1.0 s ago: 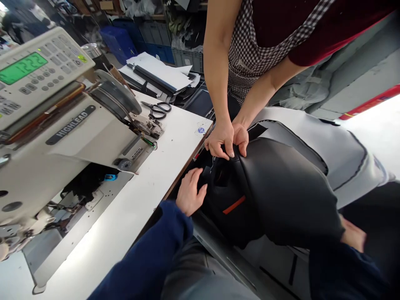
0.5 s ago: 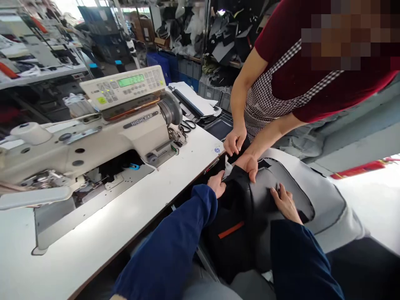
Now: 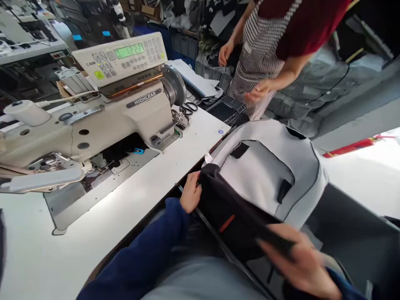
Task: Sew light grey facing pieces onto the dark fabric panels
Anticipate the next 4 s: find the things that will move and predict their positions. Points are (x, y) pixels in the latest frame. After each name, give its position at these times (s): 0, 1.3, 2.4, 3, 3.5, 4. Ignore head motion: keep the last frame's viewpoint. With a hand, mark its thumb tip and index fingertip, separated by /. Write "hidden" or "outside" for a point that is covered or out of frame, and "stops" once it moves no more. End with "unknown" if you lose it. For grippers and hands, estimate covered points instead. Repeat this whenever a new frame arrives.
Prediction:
black seat cover with light grey lining: (262, 183) (259, 174) (262, 174) (263, 175) (260, 172) (259, 171)
left hand: (200, 184)/(204, 174) (210, 190)/(205, 196) (211, 195)/(204, 196) (212, 198)/(204, 197) (217, 200)/(211, 201) (221, 198)/(217, 204)
right hand: (263, 233)/(257, 226) (215, 212)/(205, 204) (222, 212)/(217, 207) (222, 206)/(220, 207) (222, 203)/(223, 208) (223, 202)/(226, 208)

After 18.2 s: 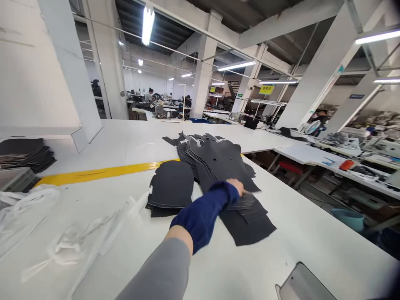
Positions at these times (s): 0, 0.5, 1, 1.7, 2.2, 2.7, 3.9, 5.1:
long dark fabric panel: (220, 164) (229, 189) (241, 225) (266, 218) (257, 219) (249, 215) (246, 206) (254, 216)
light grey facing piece with dark reverse: (172, 182) (171, 178) (169, 178) (226, 207) (261, 287) (259, 287) (265, 271) (271, 272)
left hand: (242, 198)/(238, 195) (188, 216)/(190, 200) (167, 205)/(173, 195) (262, 274)/(249, 272) outside outside outside outside

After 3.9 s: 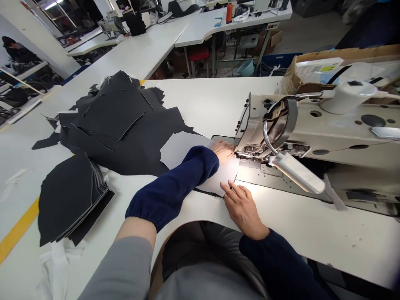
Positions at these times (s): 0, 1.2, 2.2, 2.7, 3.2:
light grey facing piece with dark reverse: (197, 160) (200, 157) (199, 150) (200, 146) (200, 140)
left hand: (233, 154)/(232, 154) (221, 182)/(230, 178) (224, 173)/(232, 170) (229, 167)/(233, 165) (232, 157)/(231, 158)
right hand: (228, 197)/(224, 199) (218, 201)/(219, 189) (235, 188)/(230, 181) (238, 182)/(232, 175) (229, 202)/(227, 191)

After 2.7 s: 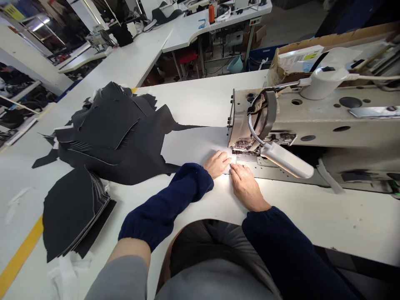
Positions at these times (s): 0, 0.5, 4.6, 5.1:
long dark fabric panel with two holes: hidden hidden (130, 154) (140, 158)
light grey facing piece with dark reverse: (69, 208) (69, 208) (69, 208) (62, 202)
left hand: (225, 163)/(230, 160) (227, 153)/(227, 154) (192, 196)/(190, 190) (92, 218)/(79, 201)
right hand: (235, 177)/(230, 171) (229, 197)/(226, 187) (187, 203)/(177, 191) unknown

